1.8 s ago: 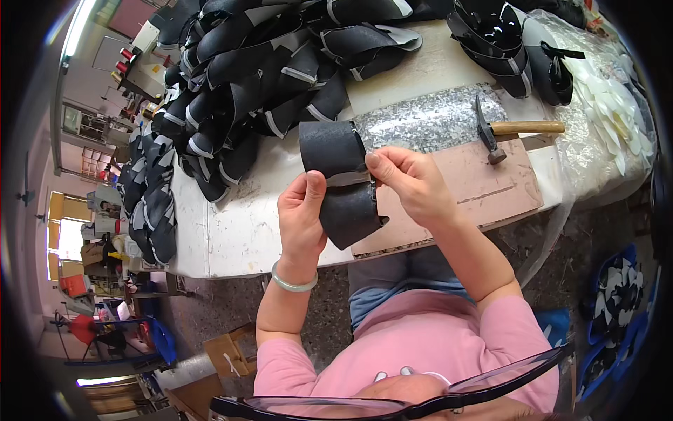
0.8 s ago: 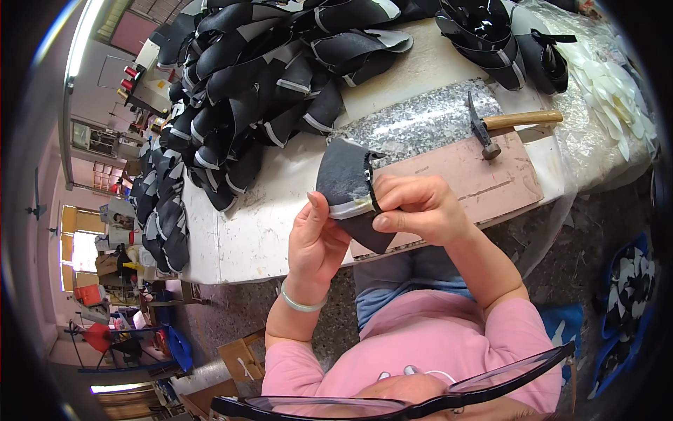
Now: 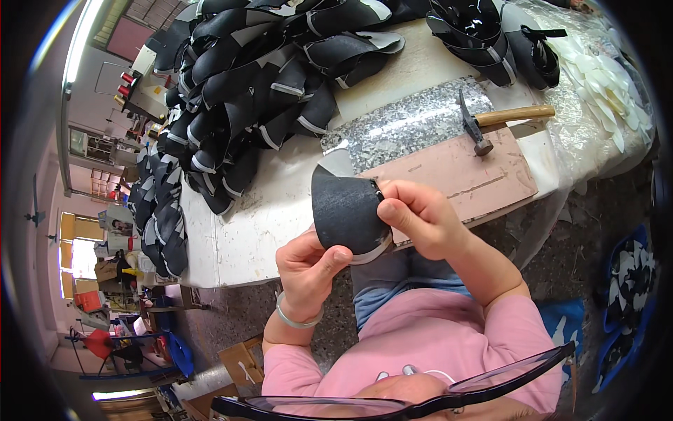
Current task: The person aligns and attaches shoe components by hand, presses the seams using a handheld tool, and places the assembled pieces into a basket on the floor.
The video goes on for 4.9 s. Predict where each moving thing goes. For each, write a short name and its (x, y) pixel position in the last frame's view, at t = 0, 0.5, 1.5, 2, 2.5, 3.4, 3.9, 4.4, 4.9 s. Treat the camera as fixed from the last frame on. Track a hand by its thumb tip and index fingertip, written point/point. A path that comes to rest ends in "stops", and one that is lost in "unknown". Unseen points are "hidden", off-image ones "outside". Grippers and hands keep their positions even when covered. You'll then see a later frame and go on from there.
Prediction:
black shoe upper with grey heel stripe: (348, 210) (348, 217) (474, 33) stops
black shoe upper with grey stripe and strap: hidden hidden hidden (166, 139) (165, 140) (126, 127) (299, 238) (304, 232) (312, 232)
left hand: (343, 252)/(348, 236) (388, 256)/(384, 254) (304, 214)/(305, 207) (293, 199)/(290, 190) (198, 107)/(186, 111) (126, 117)/(126, 117) (280, 239)/(296, 214) (331, 234)/(321, 218) (355, 236)/(341, 226)
right hand: (380, 209)/(382, 220) (384, 268)/(369, 176) (478, 38)/(481, 35) (473, 75)/(470, 63) (469, 129)/(467, 121) (474, 135)/(470, 117) (342, 247)/(335, 226) (353, 227)/(352, 221) (368, 223)/(363, 217)

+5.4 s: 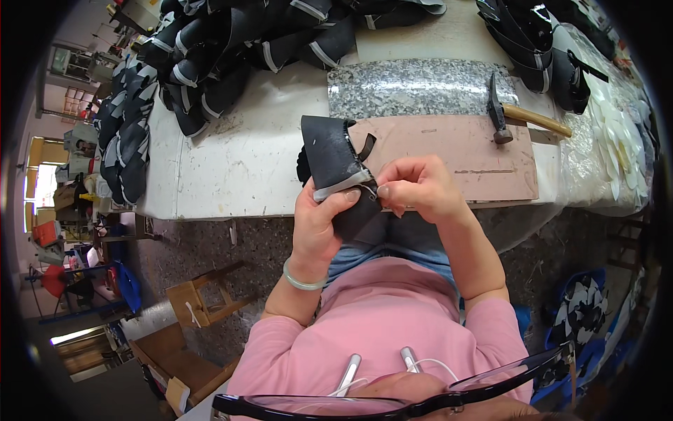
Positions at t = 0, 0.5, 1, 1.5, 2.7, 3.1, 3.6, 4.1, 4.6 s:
black shoe upper with grey stripe and strap: (339, 177) (336, 182) (342, 179) (431, 236) (369, 114) (360, 147) (348, 152) (348, 153) (345, 157)
left hand: (352, 191)/(349, 173) (357, 202)/(358, 187) (368, 199)/(368, 188) (418, 265)/(438, 243) (368, 141)/(376, 127) (355, 175)/(373, 163) (356, 177)/(362, 168) (361, 173)/(365, 163) (365, 174)/(368, 171)
right hand: (384, 191)/(379, 190) (391, 206)/(386, 191) (393, 190)/(387, 181) (433, 199)/(427, 126) (416, 158)/(411, 129) (391, 150)/(389, 145) (378, 157)/(387, 158) (384, 146)/(383, 141) (395, 121)/(383, 140)

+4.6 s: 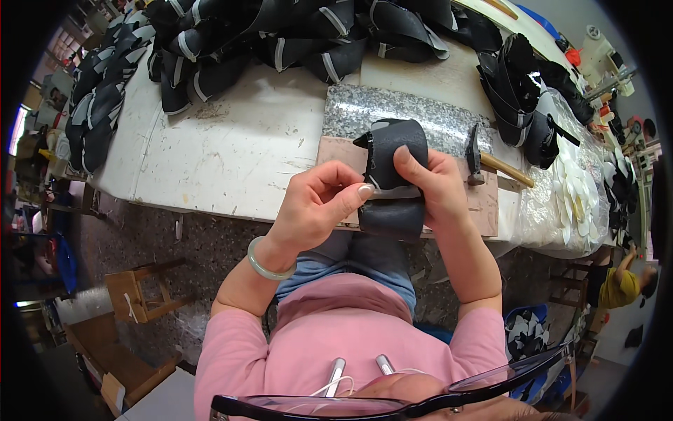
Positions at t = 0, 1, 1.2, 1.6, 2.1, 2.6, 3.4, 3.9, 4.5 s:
left hand: (365, 193)/(365, 191) (358, 201)/(368, 202) (362, 208)/(367, 205) (356, 201)/(360, 197) (350, 193)/(349, 186) (358, 214)/(353, 212) (376, 216)/(379, 210) (375, 207)/(374, 208) (365, 186)/(374, 199)
right hand: (405, 151)/(386, 165) (406, 159)/(397, 165) (401, 163)/(393, 168) (405, 155)/(395, 162) (385, 182)/(380, 163) (406, 162)/(381, 160) (434, 171)/(411, 149) (423, 182)/(412, 155) (421, 175)/(408, 152)

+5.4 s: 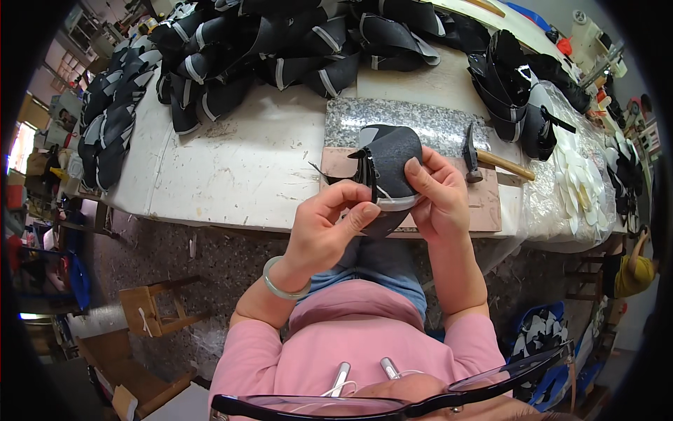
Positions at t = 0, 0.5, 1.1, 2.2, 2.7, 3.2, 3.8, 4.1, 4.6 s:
black shoe upper with grey stripe and strap: (390, 179) (394, 179) (406, 291) (407, 169) (324, 172) (324, 214) (336, 204) stops
hammer with wooden handle: (490, 160) (490, 160) (490, 160) (490, 160) (490, 160) (484, 155) (436, 177) (428, 183) (421, 197)
left hand: (371, 210)/(369, 196) (372, 211)/(372, 196) (389, 284)/(410, 270) (368, 153)/(358, 157) (326, 152)/(333, 114) (340, 201)/(341, 184) (356, 193)/(349, 174) stops
right hand: (413, 163)/(401, 146) (418, 166)/(407, 147) (434, 305)/(420, 277) (416, 177)/(410, 171) (346, 224)/(334, 209) (489, 160)/(492, 144) (423, 189)/(420, 172) (406, 195)/(406, 186) (405, 205)/(406, 197)

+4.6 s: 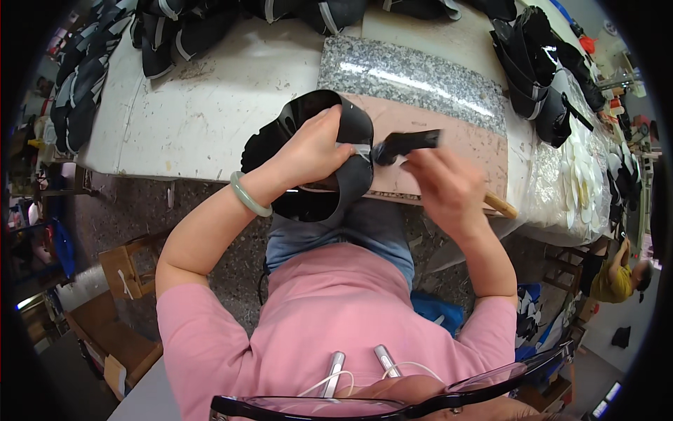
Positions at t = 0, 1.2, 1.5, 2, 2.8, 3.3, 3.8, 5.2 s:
black shoe upper with grey stripe and strap: (326, 158) (388, 131) (388, 122) (455, 174) (528, 52) (533, 56) stops
black shoe upper with grey tip and strap: hidden hidden hidden hidden hidden (152, 8) (155, 8) (118, 29)
hammer with wooden handle: (433, 163) (502, 155) (502, 155) (502, 155) (502, 155) (490, 145) (501, 118) (508, 142)
left hand: (351, 146)/(347, 121) (372, 88)/(379, 99) (369, 93)/(390, 84) (396, 161)/(401, 134) (288, 135)/(291, 121) (190, 32)/(183, 21) outside (102, 25)/(118, 13)
right hand: (411, 168)/(414, 159) (427, 114)/(409, 132) (437, 97)/(409, 111) (470, 185)/(462, 142) (529, 68)/(533, 79) (489, 126)/(498, 105) (493, 129)/(501, 114) (463, 127)/(481, 103)

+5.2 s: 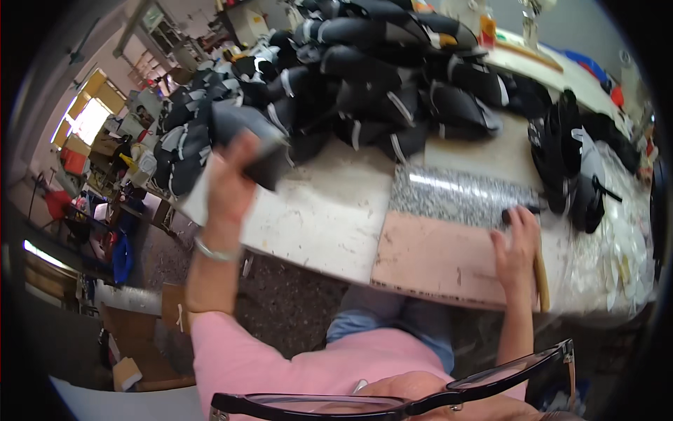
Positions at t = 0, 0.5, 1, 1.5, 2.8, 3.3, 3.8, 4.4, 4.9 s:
black shoe upper with grey tip and strap: (250, 142) (360, 250) (344, 253) (348, 253) (327, 233) (344, 252) (316, 266) stops
left hand: (239, 134)/(246, 125) (361, 282)/(370, 256) (357, 260)/(351, 239) (370, 261)/(367, 248) (338, 240)/(337, 228) (350, 288)/(357, 284) (287, 261)/(289, 250) (284, 265)/(285, 261) (286, 268)/(285, 267)
right hand: (499, 236)/(513, 212) (376, 286)/(377, 264) (380, 277)/(382, 262) (395, 269)/(398, 260) (548, 394)/(513, 412) (378, 239)/(363, 234) (319, 256)/(314, 256) (313, 257)/(308, 261) (318, 258)/(312, 261)

